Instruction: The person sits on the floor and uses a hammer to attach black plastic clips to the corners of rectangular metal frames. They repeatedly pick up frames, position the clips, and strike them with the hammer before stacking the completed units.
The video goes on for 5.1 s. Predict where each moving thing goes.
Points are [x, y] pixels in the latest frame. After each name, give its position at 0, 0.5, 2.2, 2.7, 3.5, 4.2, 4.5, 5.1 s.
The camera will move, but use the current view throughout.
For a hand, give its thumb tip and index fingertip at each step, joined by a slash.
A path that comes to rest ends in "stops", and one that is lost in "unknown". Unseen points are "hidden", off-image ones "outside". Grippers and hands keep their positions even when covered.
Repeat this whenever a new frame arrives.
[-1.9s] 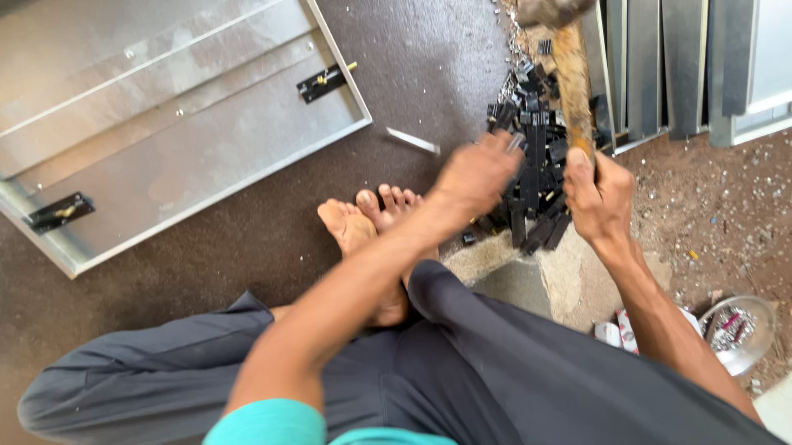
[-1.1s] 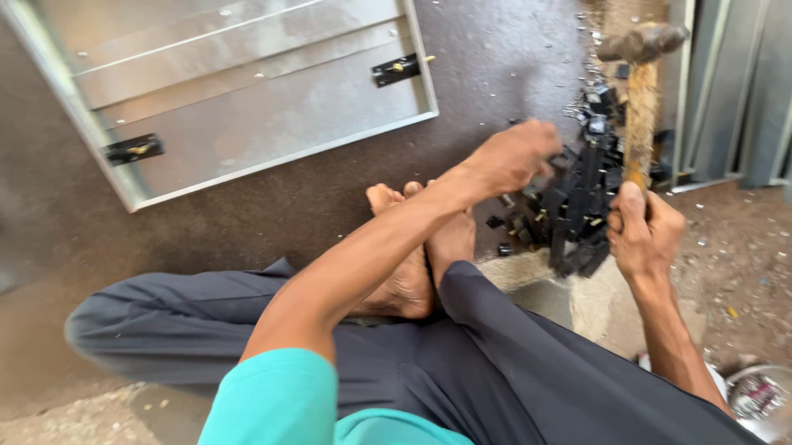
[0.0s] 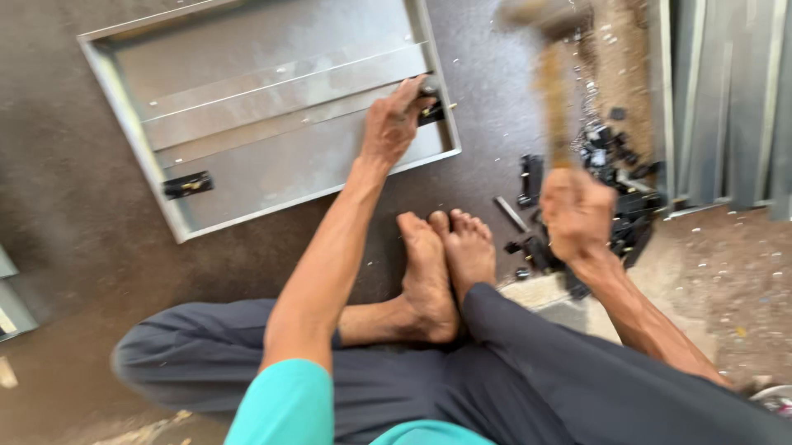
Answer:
wooden-handled hammer: [557, 99] [541, 186] [586, 190] [589, 207] [483, 148] [486, 145] [505, 137] [536, 129]
shallow rectangular metal frame: [270, 101] [270, 101] [243, 117] [296, 134] [286, 129] [281, 124] [284, 119] [276, 120]
thick steel cylindrical punch: [428, 89] [432, 116] hidden [504, 176] stops
left hand: [430, 102]/[427, 77] [429, 115]/[434, 101] [408, 119]/[381, 106] [411, 160]/[396, 153] [411, 163]/[399, 155] [413, 163]/[400, 154] [413, 161]/[400, 153] [413, 84]/[396, 74]
right hand: [563, 176]/[545, 194] [556, 223]/[562, 234] [446, 127]/[451, 91] [588, 225]/[616, 215] [500, 191]/[508, 200] [506, 187]/[514, 200] [513, 185]/[522, 199] [517, 179]/[523, 201]

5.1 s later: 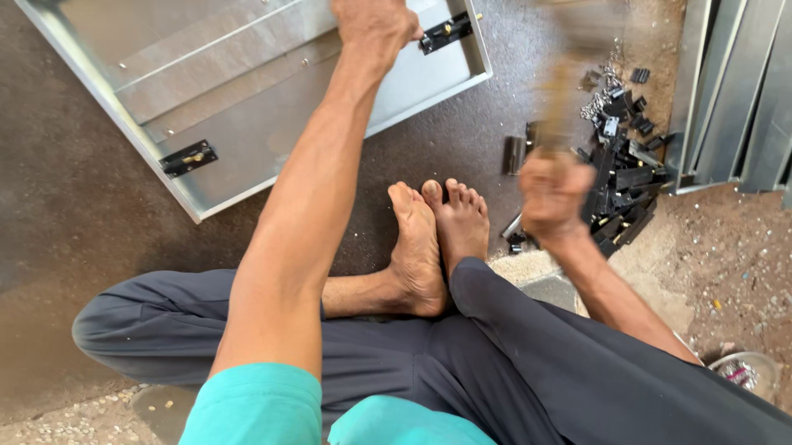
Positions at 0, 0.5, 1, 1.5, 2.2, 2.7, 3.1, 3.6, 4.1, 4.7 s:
wooden-handled hammer: [559, 99] [491, 124] [509, 133] [550, 129] stops
shallow rectangular metal frame: [254, 59] [258, 51] [267, 53] [277, 59] outside outside outside outside stops
left hand: [418, 27]/[399, 12] [411, 23]/[398, 2] [415, 29]/[395, 7] [434, 67]/[406, 78] outside/[10, 244] outside unknown
right hand: [529, 155]/[530, 178] [524, 164]/[522, 176] [548, 179]/[539, 196] [495, 133]/[501, 101] [219, 203]/[195, 192] [172, 254]/[157, 244] outside [123, 85]/[124, 78] outside outside

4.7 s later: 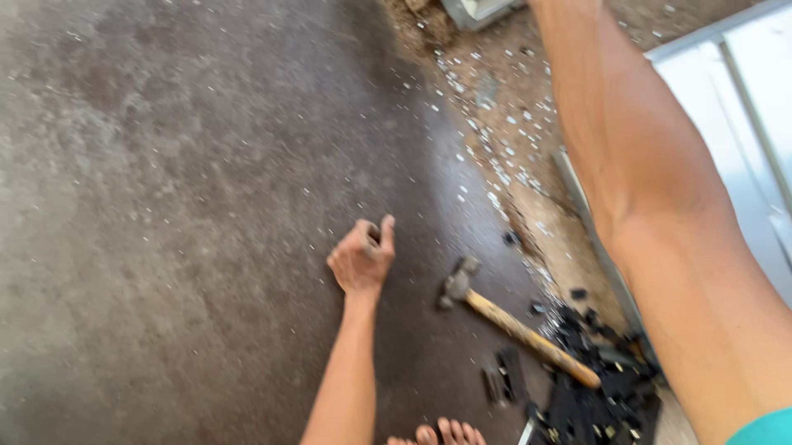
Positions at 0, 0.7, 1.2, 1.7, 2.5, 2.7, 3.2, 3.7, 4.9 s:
shallow rectangular metal frame: hidden [556, 70] [519, 274] [224, 261] outside outside stops
deep sheet-metal box: hidden [497, 152] [475, 402] [247, 364] [160, 328] [160, 328] [160, 328] [160, 328] hidden
black clip with brass pin: hidden hidden hidden hidden hidden hidden hidden outside [313, 436]
left hand: [389, 218]/[374, 237] [407, 87]/[394, 87] [421, 275]/[411, 236] [206, 326]/[204, 307] outside outside outside [301, 434]/[331, 386] [310, 377]/[308, 372]
right hand: [500, 28]/[519, 26] [547, 144]/[573, 144] [566, 437]/[592, 374] [387, 224]/[388, 232] [548, 419]/[550, 396] [604, 397]/[602, 365] [606, 437]/[604, 418] [546, 433]/[542, 429] [449, 349]/[442, 345]

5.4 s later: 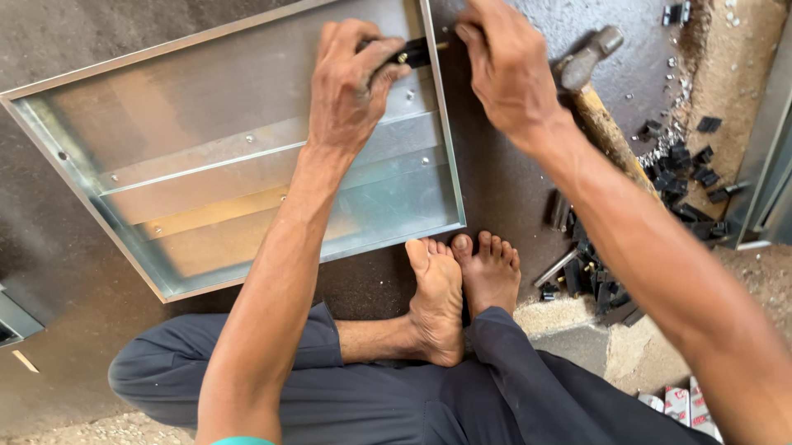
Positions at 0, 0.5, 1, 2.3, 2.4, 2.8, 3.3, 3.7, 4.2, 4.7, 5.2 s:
wooden-handled hammer: [613, 138] [613, 138] [614, 141] [705, 151] [714, 155] [670, 144] [663, 98] [590, 91] [630, 128] [618, 166] outside
thick steel cylindrical punch: [558, 213] [558, 213] [558, 213] [558, 213] [558, 213] [558, 213] [558, 213] [558, 213] [558, 213] [468, 32] [457, 18]
thin steel rod punch: [556, 267] [556, 267] [556, 267] [556, 267] [551, 253] [529, 185] outside [451, 18] [494, 65] [638, 171] [638, 171]
black clip with brass pin: [415, 53] [424, 51] [438, 62] [442, 101] stops
left hand: [405, 66]/[400, 42] [416, 65]/[406, 44] [420, 60]/[409, 41] [505, 228]/[528, 213] [525, 267]/[535, 261] [546, 204]/[541, 161] [442, 9]/outside [436, 23]/outside [501, 128]/[524, 120] [468, 67]/[476, 33] [441, 36]/outside
right hand: [455, 29]/[459, 28] [450, 68]/[466, 63] [620, 182]/[652, 173] [691, 190]/[659, 217] [697, 203]/[663, 229] [664, 209]/[645, 236] [654, 182]/[623, 194] [593, 169]/[599, 190] [636, 185]/[632, 220] [621, 220]/[625, 252] [769, 224]/[707, 212]

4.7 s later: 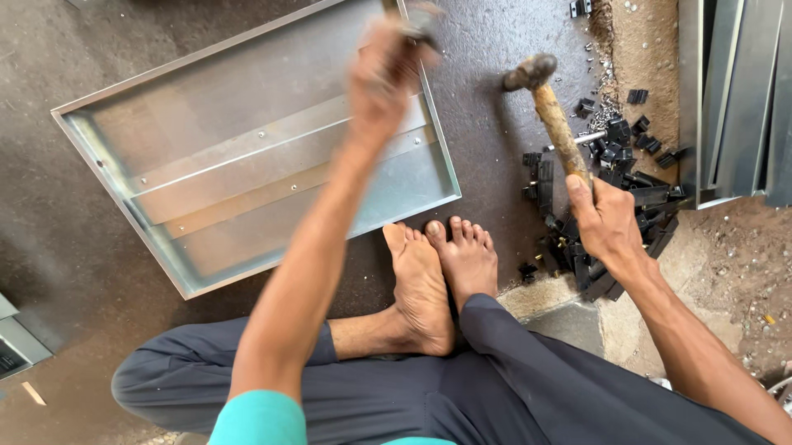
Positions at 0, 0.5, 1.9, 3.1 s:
wooden-handled hammer: [559, 133] [750, 64] [569, 180] [569, 180]
shallow rectangular metal frame: [262, 142] [262, 142] [262, 142] [232, 170]
thick steel cylindrical punch: [418, 31] [408, 29] [523, 124] [523, 124]
black clip with brass pin: [401, 56] [401, 56] [456, 22] hidden
left hand: [422, 61]/[425, 31] [398, 44]/[403, 10] [402, 61]/[385, 48] [297, 138]/[273, 143]
right hand: [571, 179]/[582, 210] [662, 130]/[623, 138] [586, 67]/[595, 62] [391, 88]/[393, 67]

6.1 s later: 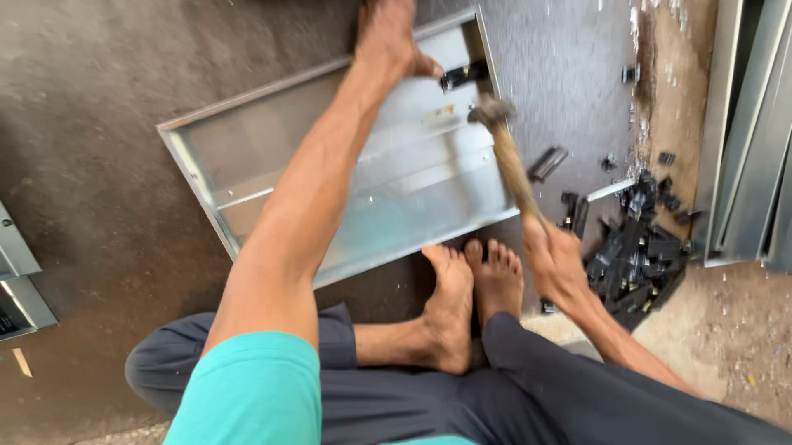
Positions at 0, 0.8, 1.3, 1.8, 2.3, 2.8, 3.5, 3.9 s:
wooden-handled hammer: [514, 173] [567, 165] stops
shallow rectangular metal frame: [353, 161] [340, 157] [253, 236] [329, 170] stops
black clip with brass pin: [463, 77] [424, 69] [61, 407] [268, 280] stops
left hand: [433, 59]/outside [445, 234]/[408, 223] [328, 331]/[285, 278] [423, 219]/[411, 198] [491, 254]/[499, 226] [504, 254]/[508, 227] [535, 285]/[545, 250] [453, 192]/[452, 171]
right hand: [534, 224]/[524, 234] [528, 209]/[533, 205] [435, 236]/[434, 233] [546, 247]/[573, 240] [556, 253]/[568, 244] [546, 243]/[545, 225] [580, 250]/[594, 247] [614, 141]/[617, 132]

